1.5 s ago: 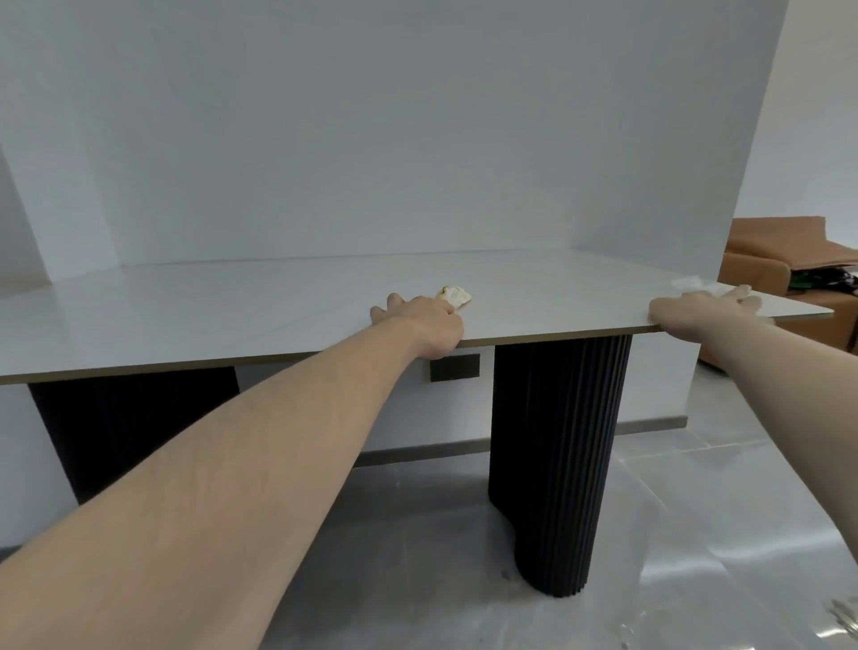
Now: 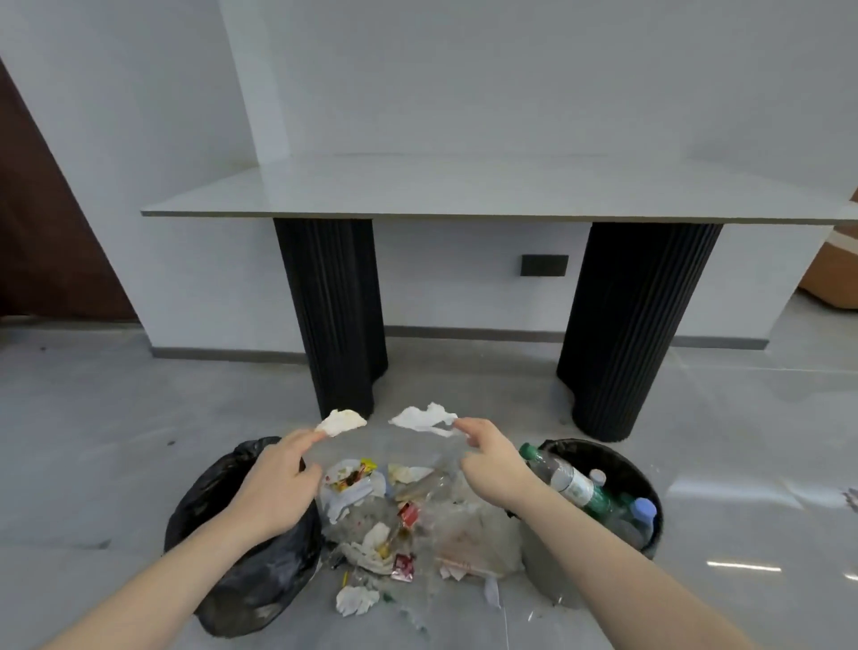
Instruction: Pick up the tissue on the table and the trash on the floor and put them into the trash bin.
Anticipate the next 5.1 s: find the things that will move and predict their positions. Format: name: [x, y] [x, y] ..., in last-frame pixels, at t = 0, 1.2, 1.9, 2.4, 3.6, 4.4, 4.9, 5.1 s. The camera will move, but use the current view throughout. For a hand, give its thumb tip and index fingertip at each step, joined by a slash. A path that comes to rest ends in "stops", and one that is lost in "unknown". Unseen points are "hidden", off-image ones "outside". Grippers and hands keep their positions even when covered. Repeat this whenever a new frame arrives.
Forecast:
cream crumpled tissue: [342, 422] [234, 527] [234, 527] [234, 527] hidden hidden hidden hidden
white crumpled tissue: [424, 418] [267, 479] [244, 555] stops
white paper strip: [351, 499] [351, 499] [351, 499] [351, 499] [258, 510] [250, 552] stops
yellow snack wrapper with white paper: [353, 474] [353, 474] [353, 474] [353, 474] [353, 474] [379, 491] [321, 436] [268, 475]
left hand: [313, 466]/[326, 433] [176, 528]/[206, 519] [328, 604]/[335, 606] [368, 526]/[362, 506] [247, 517]/[260, 523] [231, 501]/[248, 496] [182, 503]/[203, 495] [161, 510]/[179, 501]
right hand: [477, 457]/[456, 419] [265, 485]/[253, 465] [458, 614]/[456, 577] [449, 565]/[462, 531] [367, 475]/[389, 461] [380, 489]/[392, 476] [301, 433]/[319, 414] [247, 466]/[279, 433]

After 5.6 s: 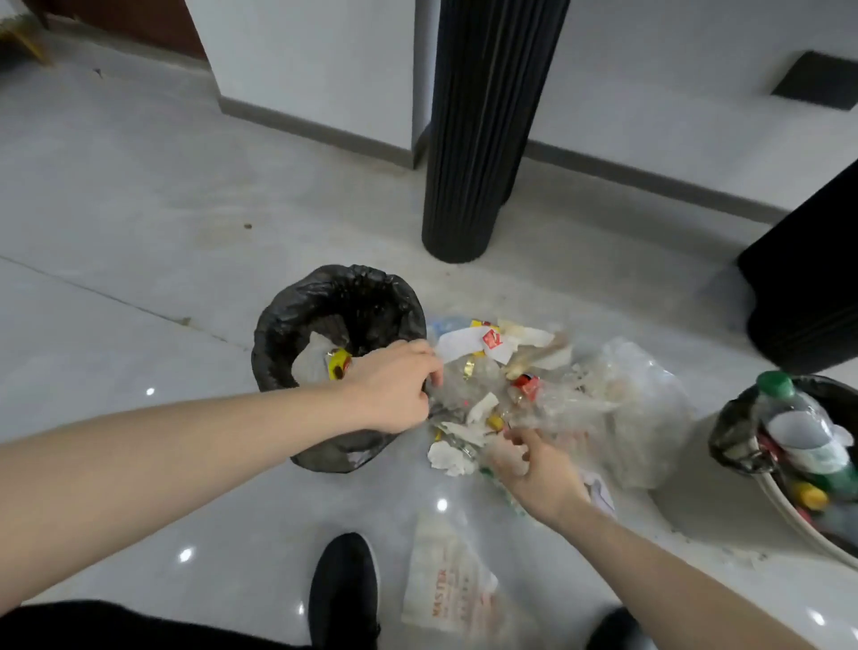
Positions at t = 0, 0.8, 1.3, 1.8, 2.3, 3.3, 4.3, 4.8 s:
printed clear plastic bag with tissue: [452, 587] [452, 587] [452, 587] [462, 560] [462, 512] [344, 371] [332, 342] [332, 342]
clear printed wrapper with white paper scrap: [507, 458] [507, 458] [507, 458] [526, 485] [543, 480] [425, 249] [383, 324] [367, 355]
left hand: [419, 388]/[443, 382] [452, 475]/[463, 439] [468, 546]/[451, 455] [453, 508]/[453, 479] [450, 466]/[459, 464] [288, 316]/[304, 302] [427, 353]/[438, 340] [480, 367]/[478, 323]
right hand: [504, 471]/[507, 438] [527, 507]/[541, 474] [543, 513]/[548, 488] [543, 517]/[562, 498] [554, 513]/[569, 512] [447, 297]/[467, 289] [597, 445]/[599, 404] [586, 407]/[648, 379]

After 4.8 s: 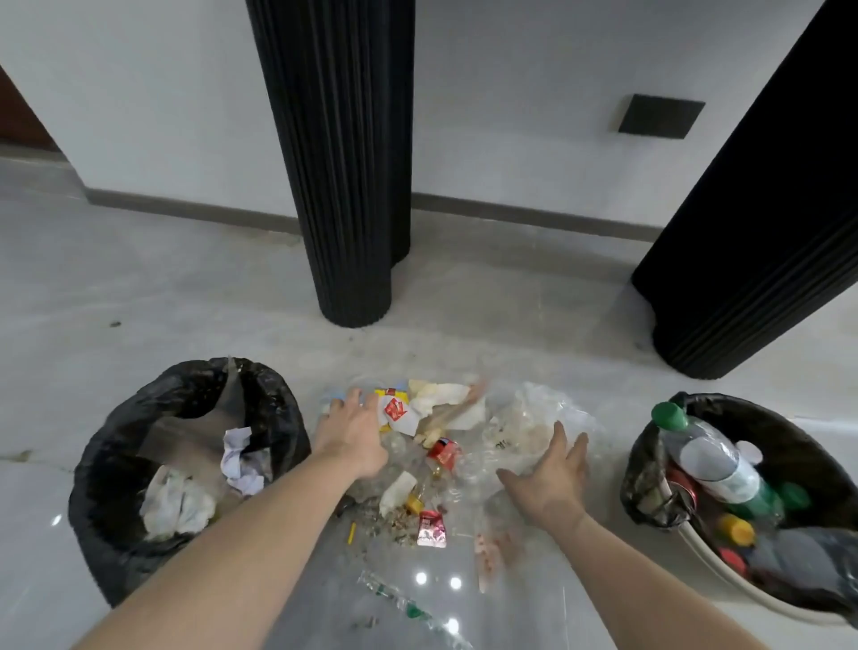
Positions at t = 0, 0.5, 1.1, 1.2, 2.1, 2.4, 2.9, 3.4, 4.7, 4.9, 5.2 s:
bunch of clear plastic, paper and yellow wrapper: [394, 415] [389, 417] [392, 393] [391, 387] [226, 394] [207, 449] [200, 509] stops
knotted clear plastic bag: [493, 456] [485, 480] [483, 514] [486, 520] [426, 478] [377, 458] [220, 385] [149, 448] [189, 456] stops
left hand: [378, 448]/[371, 396] [364, 444]/[382, 421] [359, 397]/[379, 383] [353, 389]/[372, 377] [153, 397]/[164, 411] [146, 456]/[174, 420] [59, 453]/[108, 428] outside/[41, 405] [350, 483]/[377, 454] [356, 557]/[372, 534] [361, 559]/[377, 534]
right hand: [502, 469]/[559, 423] [497, 483]/[526, 458] [548, 492]/[539, 480] [558, 490]/[544, 474] [507, 437]/[498, 428] [455, 407]/[443, 403] [295, 328]/[279, 318] [197, 437]/[168, 449] [500, 600]/[502, 562] [520, 635]/[519, 578] [517, 582]/[530, 525]

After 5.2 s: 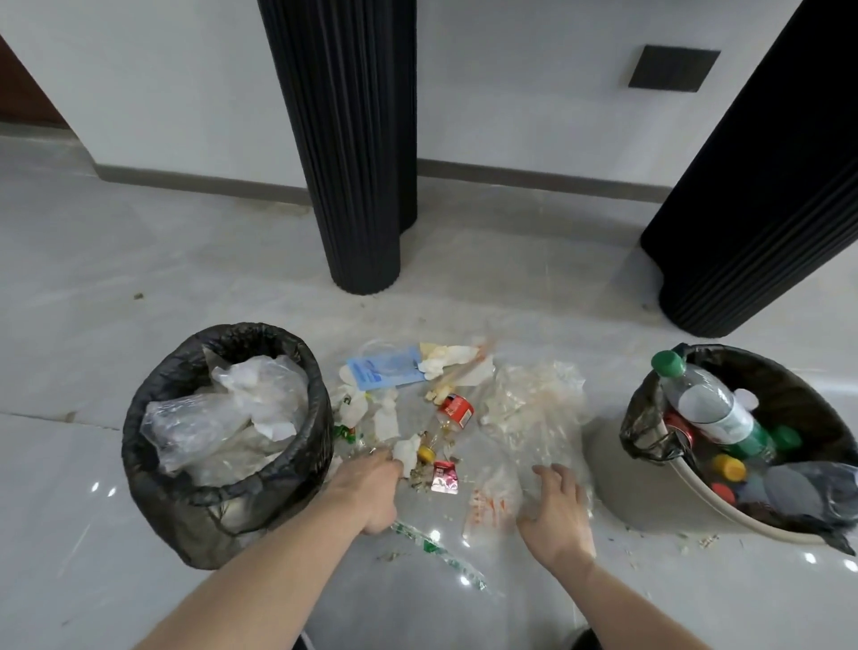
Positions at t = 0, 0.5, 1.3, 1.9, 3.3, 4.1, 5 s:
clear round plastic container: [379, 359] [379, 359] [379, 359] [378, 356] [228, 377] hidden [229, 361]
yellow-stained tissue with clear wrapper: [448, 357] [448, 357] [447, 359] [447, 388] [332, 261] [195, 394] [195, 394]
blue snack pouch: [386, 369] [386, 369] [386, 369] [386, 369] [386, 369] [386, 369] [414, 344]
left hand: [381, 498]/[394, 478] [404, 414]/[404, 381] [393, 398]/[393, 394] [404, 405]/[400, 375] [196, 449]/[234, 441] [225, 320]/[255, 316] [394, 409]/[376, 380]
right hand: [523, 519]/[536, 470] [524, 432]/[540, 372] [457, 388]/[459, 371] [466, 406]/[467, 394] [306, 294]/[322, 301] [326, 334]/[318, 331] [440, 380]/[434, 359]

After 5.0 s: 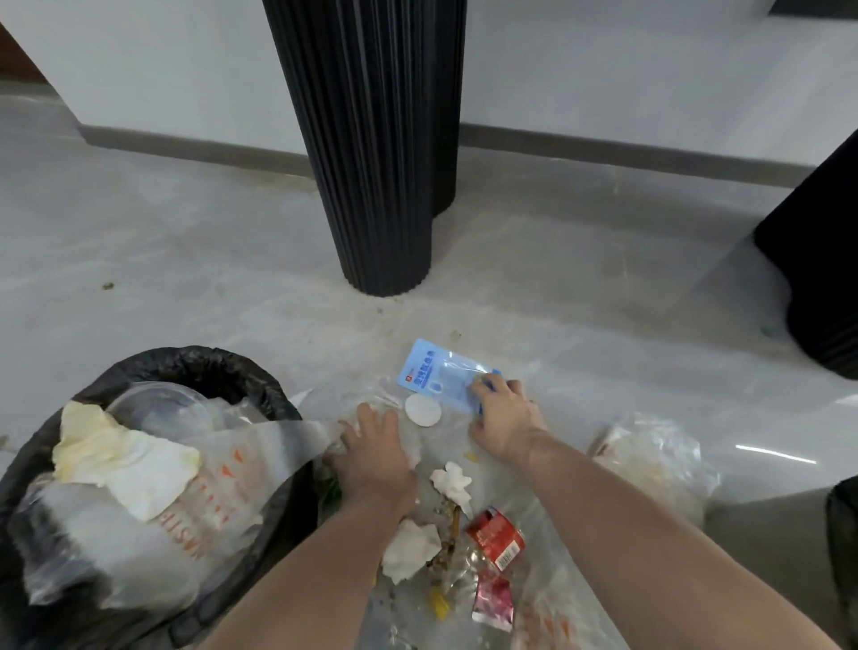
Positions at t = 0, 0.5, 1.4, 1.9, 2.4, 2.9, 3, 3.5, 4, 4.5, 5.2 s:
crumpled clear plastic with tissue: [375, 415] [400, 411] [393, 316] [138, 315] [83, 367] [174, 457] [182, 459] [222, 475] [108, 554] [110, 496] [110, 496]
blue snack pouch: [445, 375] [469, 423] [524, 452] [482, 551] [430, 495] [410, 463] [398, 467] [368, 458] [160, 483] outside [55, 603]
left hand: [414, 465]/[390, 421] [385, 460]/[404, 416] [371, 420]/[393, 355] [77, 466]/[90, 363] [32, 479]/[45, 397] [109, 563]/[156, 461] [114, 565]/[167, 475] [182, 572]/[205, 517] outside/[73, 478] outside outside
right hand: [479, 425]/[471, 393] [525, 422]/[509, 417] [622, 415]/[586, 389] [686, 443]/[615, 420] [622, 393]/[572, 377] [562, 388]/[527, 378] [557, 397]/[521, 389] [528, 398]/[497, 389] [412, 370]/[378, 351] [181, 457]/[137, 434] [218, 527]/[211, 463]

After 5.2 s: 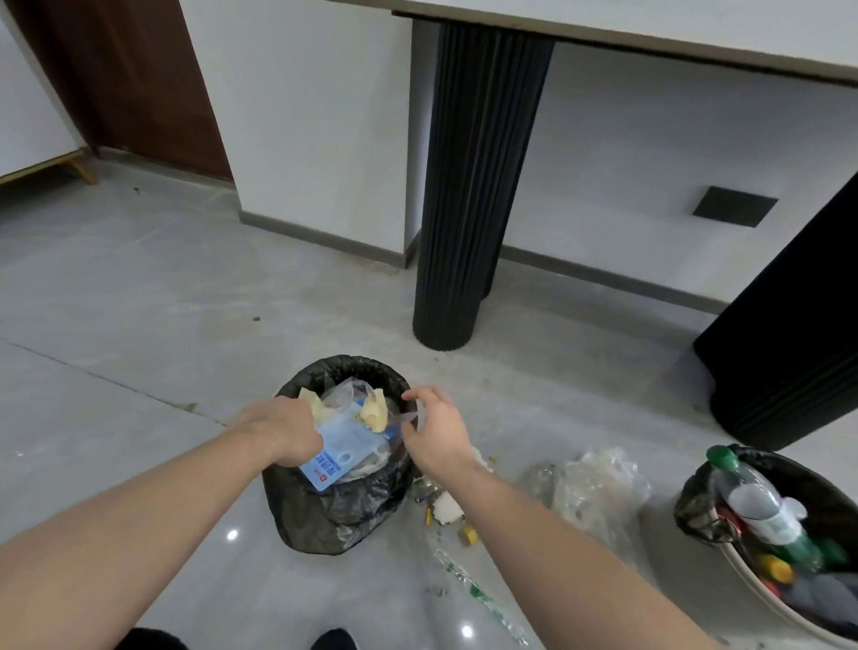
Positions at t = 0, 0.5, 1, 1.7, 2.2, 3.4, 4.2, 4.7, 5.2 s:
red-label bottle with yellow cap: [509, 505] [509, 505] [509, 505] [508, 511] [584, 464] [803, 547] stops
large stained clear plastic bag: [599, 499] [599, 499] [599, 499] [599, 499] [599, 499] [599, 499] [599, 499] [599, 499] [608, 467]
left hand: [304, 434]/[299, 438] [438, 465]/[437, 466] [442, 561]/[434, 537] [439, 529]/[448, 522] [488, 465]/[499, 459] [507, 489]/[512, 481] [463, 552]/[469, 541] [470, 532]/[470, 493] [476, 479]/[454, 453]
right hand: [409, 422]/[404, 398] [598, 556]/[595, 521] [559, 562]/[558, 532] [509, 557]/[483, 515] [610, 453]/[626, 451] [816, 506]/[785, 464] [624, 574]/[595, 543] [577, 539]/[594, 479] [550, 544]/[566, 505]

